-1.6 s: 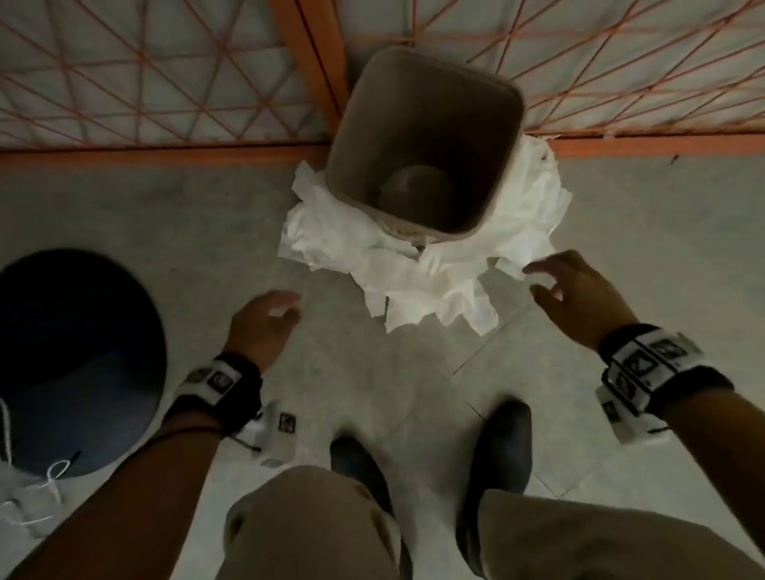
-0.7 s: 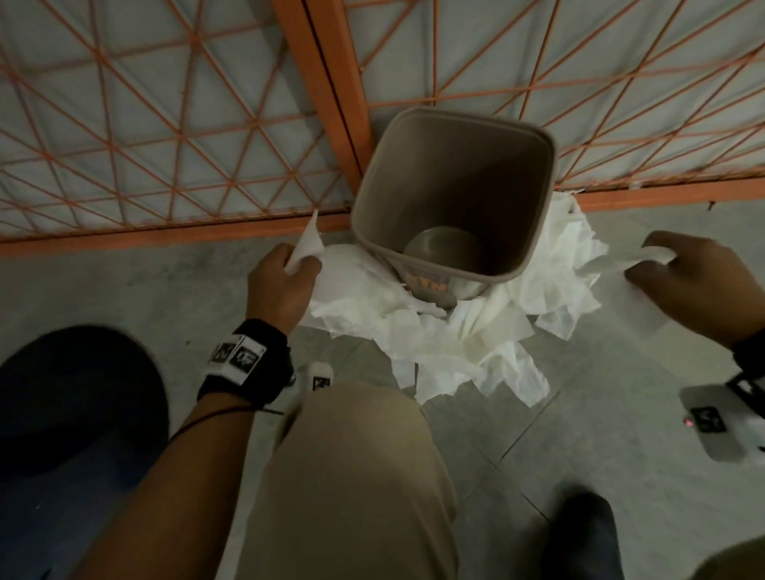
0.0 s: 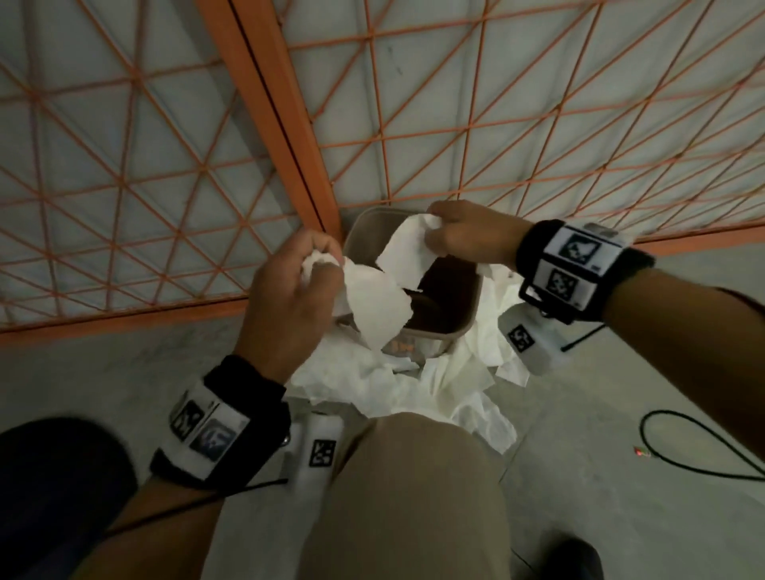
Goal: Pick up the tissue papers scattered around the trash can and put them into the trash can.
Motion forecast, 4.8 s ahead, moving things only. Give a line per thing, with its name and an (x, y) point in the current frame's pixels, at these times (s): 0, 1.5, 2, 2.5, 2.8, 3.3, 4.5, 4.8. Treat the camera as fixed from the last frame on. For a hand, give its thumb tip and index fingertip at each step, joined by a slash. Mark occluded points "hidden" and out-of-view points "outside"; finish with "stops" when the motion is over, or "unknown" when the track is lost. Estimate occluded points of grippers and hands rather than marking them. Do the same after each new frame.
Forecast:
white tissue strip: hidden (396, 384) (424, 324) (442, 310) hidden hidden hidden hidden
white tissue piece: hidden hidden hidden (525, 384) (523, 325) (433, 306) hidden hidden
long white tissue sheet: hidden (425, 419) (425, 419) (425, 419) (425, 419) (422, 403) (440, 291) (448, 287)
white tissue piece: hidden (484, 423) (484, 423) (484, 423) (484, 423) (484, 423) (482, 415) (530, 386)
left hand: (330, 266)/(342, 266) (384, 391)/(375, 388) (396, 300)/(419, 302) (434, 298)/(424, 270) (410, 330)/(421, 320) (424, 452)/(425, 417) (400, 249)/(417, 239) (422, 299)/(436, 286)
right hand: (430, 243)/(417, 240) (487, 368)/(496, 378) (478, 384)/(489, 373) (526, 375)/(528, 377) (527, 321)/(526, 316) (424, 284)/(416, 241) (513, 429)/(510, 431) (532, 376)/(529, 372)

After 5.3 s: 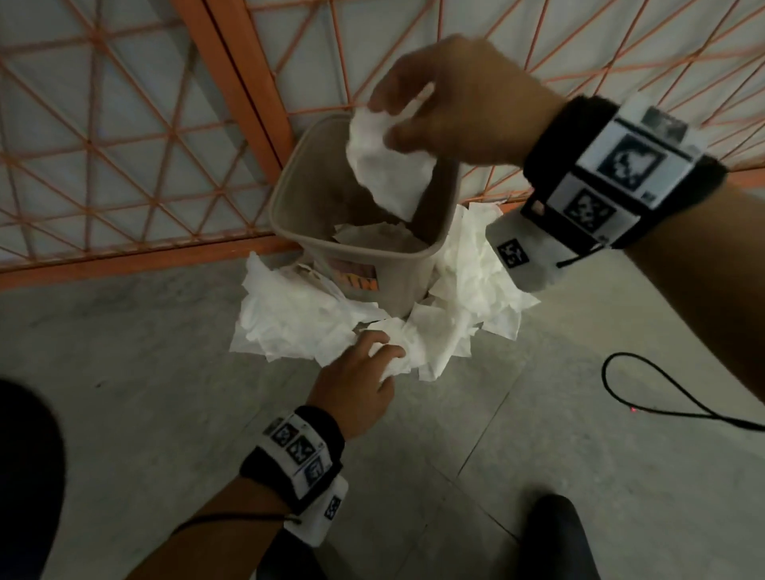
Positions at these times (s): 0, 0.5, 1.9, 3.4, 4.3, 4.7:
small white tissue piece: (397, 341) (380, 331) (361, 208) hidden hidden hidden
white tissue sheet: (440, 335) (440, 335) (446, 139) hidden hidden hidden
small crumpled white tissue: hidden hidden hidden (274, 428) (277, 172) (389, 221)
white tissue strip: hidden hidden hidden hidden (339, 332) (426, 177)
left hand: (393, 377)/(403, 353) (396, 364)/(410, 350) (329, 190)/(347, 164) (265, 435)/(275, 425) (245, 172)/(242, 161) (348, 195)/(363, 183)
right hand: (389, 120)/(377, 96) (477, 315)/(478, 322) (498, 153)/(483, 152) (301, 323)/(282, 291) (326, 330)/(321, 328) (457, 151)/(447, 140)

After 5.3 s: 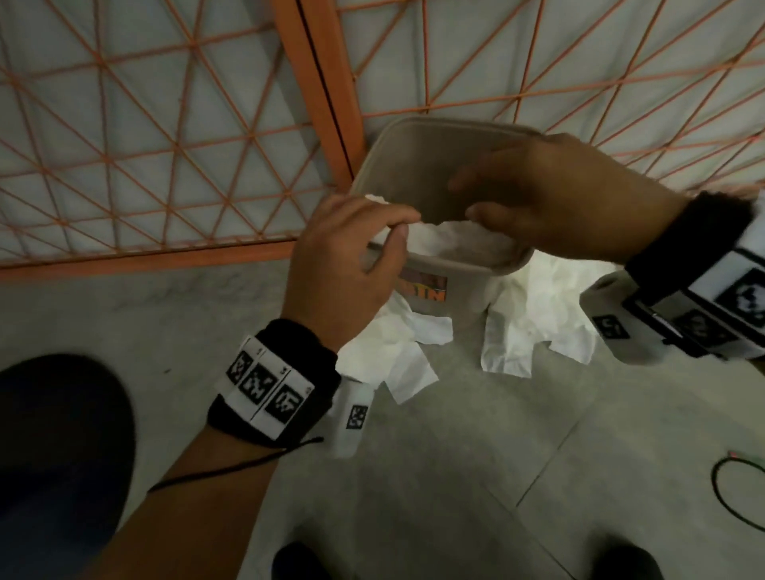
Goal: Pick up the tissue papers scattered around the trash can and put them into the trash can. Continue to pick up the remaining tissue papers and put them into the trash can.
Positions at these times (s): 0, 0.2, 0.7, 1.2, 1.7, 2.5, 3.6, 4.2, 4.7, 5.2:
white tissue sheet: hidden hidden (362, 329) (323, 360) (272, 395) (406, 234) hidden hidden hidden hidden
white tissue piece: hidden hidden hidden hidden (383, 359) (487, 113) hidden hidden hidden hidden
white tissue piece: hidden hidden hidden hidden hidden hidden (327, 405) (296, 345) (436, 166) hidden
white tissue sheet: hidden hidden hidden hidden hidden hidden hidden (402, 343) (389, 353) (423, 385)
left hand: (397, 224)/(410, 217) (369, 310)/(377, 300) (349, 348)/(356, 347) (290, 413)/(294, 415) (235, 402)/(243, 393) (383, 194)/(403, 173) (305, 407)/(312, 400) (274, 331)/(284, 322) (421, 157)/(447, 153) (317, 300)/(340, 294)
right hand: (473, 206)/(466, 196) (510, 251)/(483, 245) (413, 396)/(401, 360) (374, 345)/(366, 306) (393, 354)/(408, 358) (558, 72)/(510, 85) (347, 399)/(353, 398) (389, 347)/(403, 373) (605, 150)/(607, 130) (444, 191)/(455, 205)

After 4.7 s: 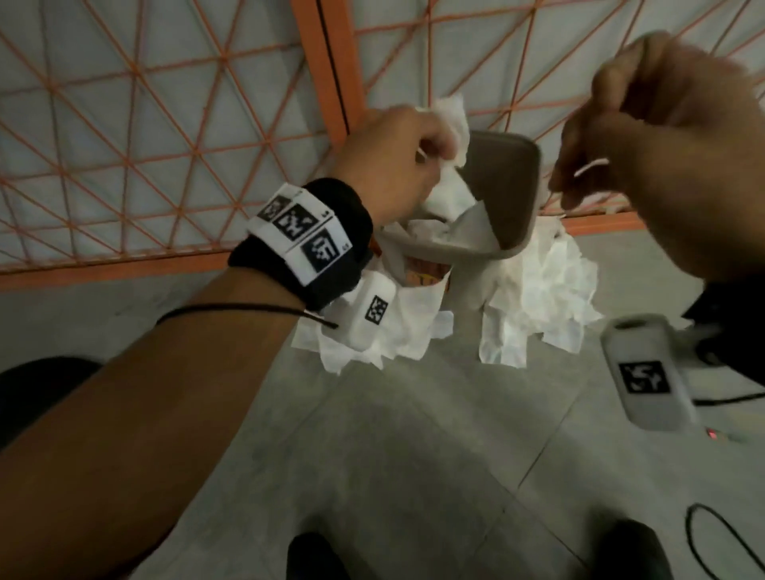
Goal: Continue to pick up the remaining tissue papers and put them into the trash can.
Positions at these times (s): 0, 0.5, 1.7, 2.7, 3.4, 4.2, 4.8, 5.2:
white tissue sheet: (415, 313) (435, 360) (440, 391) (454, 205) hidden hidden hidden hidden
crumpled white tissue: hidden hidden hidden hidden (400, 304) (402, 356) (408, 379) (447, 196)
wide white tissue sheet: hidden hidden hidden hidden hidden hidden (440, 376) (526, 279)
left hand: (433, 153)/(455, 150) (337, 284)/(358, 278) (350, 345)/(363, 326) (365, 171)/(394, 149) (402, 294)/(390, 281) (407, 366)/(401, 361) (394, 382)/(394, 382) (425, 178)/(423, 158)
right hand: (592, 136)/(595, 116) (452, 184)/(461, 197) (452, 394)/(437, 385) (472, 196)/(460, 184) (449, 362)/(429, 365) (421, 338)/(412, 342) (453, 372)/(444, 356) (555, 247)/(552, 242)

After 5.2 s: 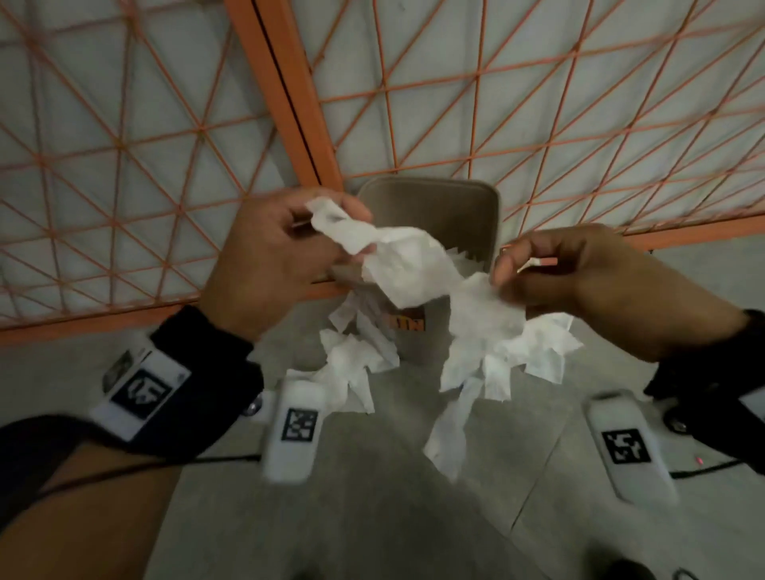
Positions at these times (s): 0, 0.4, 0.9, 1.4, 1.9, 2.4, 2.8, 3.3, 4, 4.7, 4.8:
crumpled white tissue: (394, 254) (424, 259) hidden hidden hidden hidden hidden hidden hidden hidden hidden
wide white tissue sheet: (480, 323) (461, 186) (429, 231) (429, 231) (429, 231) (429, 231) (429, 231) (429, 231) (429, 231) (429, 231) hidden
folded white tissue sheet: (452, 433) (454, 434) (454, 434) (454, 434) (454, 434) (454, 434) (454, 434) (454, 434) (472, 432) (465, 365) (482, 313)
white tissue piece: hidden hidden hidden (345, 372) (303, 418) (271, 403) (262, 422) (309, 440) (345, 452) (384, 371) (408, 309)
rectangular white tissue piece: hidden hidden hidden hidden (276, 394) (276, 394) (276, 394) (276, 394) (374, 400) (411, 262) (417, 182)
thin white tissue piece: hidden hidden hidden hidden hidden (337, 405) (357, 402) (421, 410) (443, 439) (449, 369) (469, 317)
left hand: (372, 239)/(370, 222) (400, 247)/(413, 205) (320, 365)/(318, 339) (330, 365)/(326, 372) (303, 453)/(296, 455) (260, 432)/(257, 423) (236, 413)/(241, 410) (297, 385)/(306, 376) (358, 401)/(358, 401) (376, 274)/(386, 284) (385, 206)/(397, 212)
right hand: (503, 292)/(497, 289) (450, 161)/(438, 149) (398, 241)/(372, 246) (393, 391)/(384, 372) (350, 403)/(337, 380) (359, 426)/(357, 412) (386, 424)/(378, 416) (470, 403)/(445, 410) (455, 437)/(458, 411) (458, 341)/(478, 345) (469, 274)/(457, 263)

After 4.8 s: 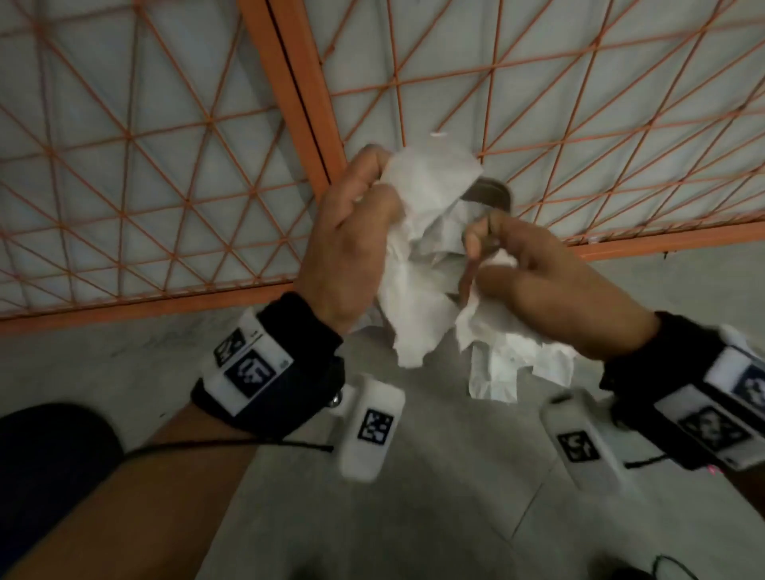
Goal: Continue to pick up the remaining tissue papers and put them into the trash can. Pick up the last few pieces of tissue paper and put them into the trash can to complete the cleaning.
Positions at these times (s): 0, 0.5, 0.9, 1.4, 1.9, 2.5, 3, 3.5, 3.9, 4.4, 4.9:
folded white tissue sheet: (493, 317) (448, 241) hidden hidden hidden hidden hidden hidden hidden hidden hidden
white tissue piece: (416, 311) (412, 265) hidden hidden hidden hidden hidden hidden hidden hidden hidden
small white tissue sheet: (352, 310) (352, 310) (352, 310) (371, 311) (364, 319) (401, 387) (415, 217) (420, 254) hidden hidden hidden
white tissue sheet: hidden hidden hidden hidden (517, 334) (535, 297) (469, 194) (460, 243) hidden hidden hidden
small white tissue piece: hidden hidden hidden hidden hidden hidden hidden hidden hidden (561, 301) (646, 376)
left hand: (395, 204)/(406, 211) (437, 181)/(425, 214) (314, 238)/(313, 218) (368, 322)/(367, 295) (356, 329)/(362, 325) (385, 373)/(393, 365) (406, 131)/(418, 112) (407, 235)/(419, 228) (546, 327)/(574, 327) (535, 379)/(537, 372) (522, 326)/(521, 295)
right hand: (479, 275)/(467, 264) (443, 203)/(429, 198) (528, 191)/(500, 170) (500, 338)/(514, 312) (517, 334)/(513, 335) (568, 308)/(563, 303) (486, 151)/(484, 144) (512, 222)/(501, 184) (558, 314)/(555, 298) (572, 303)/(560, 301) (665, 349)/(655, 365)

